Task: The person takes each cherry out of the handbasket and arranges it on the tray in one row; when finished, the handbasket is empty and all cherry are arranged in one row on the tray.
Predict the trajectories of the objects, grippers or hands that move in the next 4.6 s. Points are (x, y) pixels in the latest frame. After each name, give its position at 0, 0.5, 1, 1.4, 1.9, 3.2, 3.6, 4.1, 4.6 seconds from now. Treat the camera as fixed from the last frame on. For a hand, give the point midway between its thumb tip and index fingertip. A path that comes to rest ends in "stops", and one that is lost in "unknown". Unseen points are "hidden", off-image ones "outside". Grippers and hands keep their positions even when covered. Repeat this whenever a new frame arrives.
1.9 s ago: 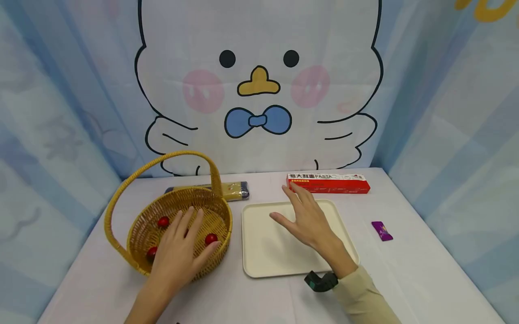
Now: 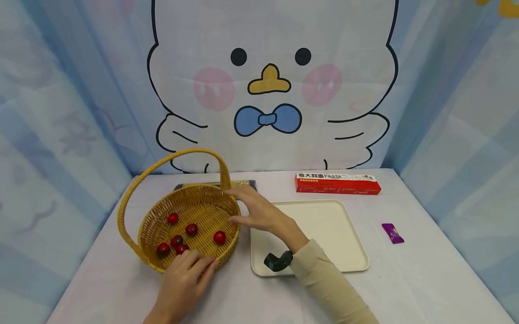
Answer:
red cherry: (220, 238) (220, 238) (220, 238) (220, 238) (213, 239) (229, 215) (241, 208) (255, 205) (257, 208)
right hand: (229, 205) (214, 219) (215, 230) (217, 236) (215, 240) (227, 217) (239, 210) (250, 210) (255, 211)

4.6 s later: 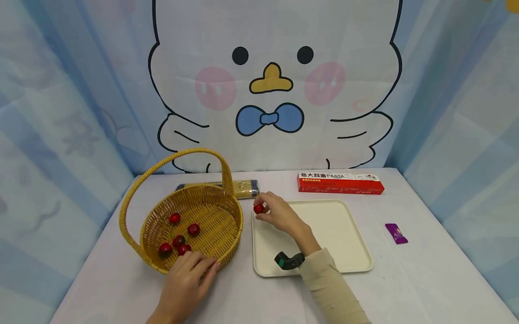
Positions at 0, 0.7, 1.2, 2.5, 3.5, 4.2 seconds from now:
right hand: (257, 211) (258, 213) (260, 213) (259, 204) (232, 204) (206, 216)

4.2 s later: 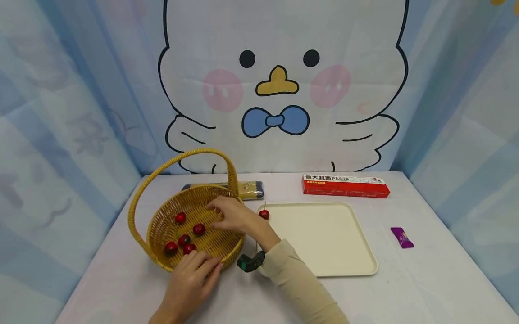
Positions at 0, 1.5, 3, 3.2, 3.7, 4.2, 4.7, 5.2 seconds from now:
red cherry: (199, 229) (203, 225) (249, 207) (256, 205) (270, 205) (275, 211) stops
right hand: (211, 216) (203, 229) (248, 208) (255, 206) (269, 206) (275, 211) stops

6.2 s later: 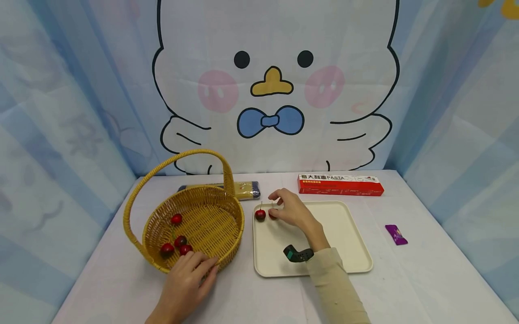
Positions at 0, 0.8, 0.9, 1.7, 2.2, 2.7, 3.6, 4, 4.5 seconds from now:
red cherry: (186, 250) (186, 250) (186, 250) (186, 250) (186, 250) (189, 245) (193, 237) (206, 226) (227, 216)
right hand: (271, 204) (249, 195) (244, 195) (203, 218) (190, 242) (189, 258) (193, 242) (207, 229) (226, 219)

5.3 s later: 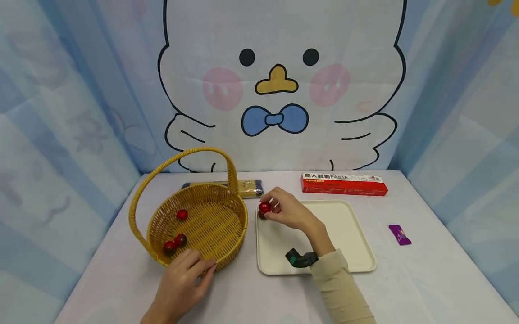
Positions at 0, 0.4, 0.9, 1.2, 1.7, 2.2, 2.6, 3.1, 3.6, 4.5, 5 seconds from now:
red cherry: (264, 207) (278, 204) (289, 207) stops
right hand: (265, 209) (278, 206) (289, 208) (289, 209) (289, 210) (291, 209) (291, 207) (284, 201) (262, 197) (207, 197) (186, 205)

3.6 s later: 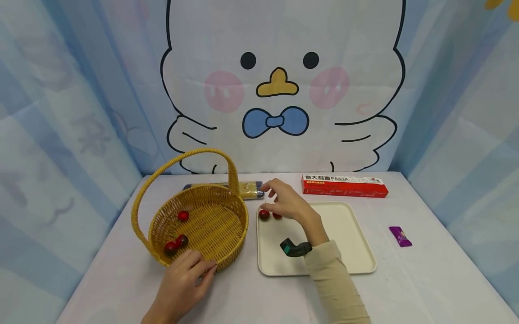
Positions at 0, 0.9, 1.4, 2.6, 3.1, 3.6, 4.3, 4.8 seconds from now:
red cherry: (183, 216) (183, 216) (183, 216) (184, 216) (187, 207) (203, 201) (234, 196) (260, 203)
right hand: (262, 198) (208, 197) (187, 205) (187, 220) (188, 212) (201, 204) (233, 199) (257, 208)

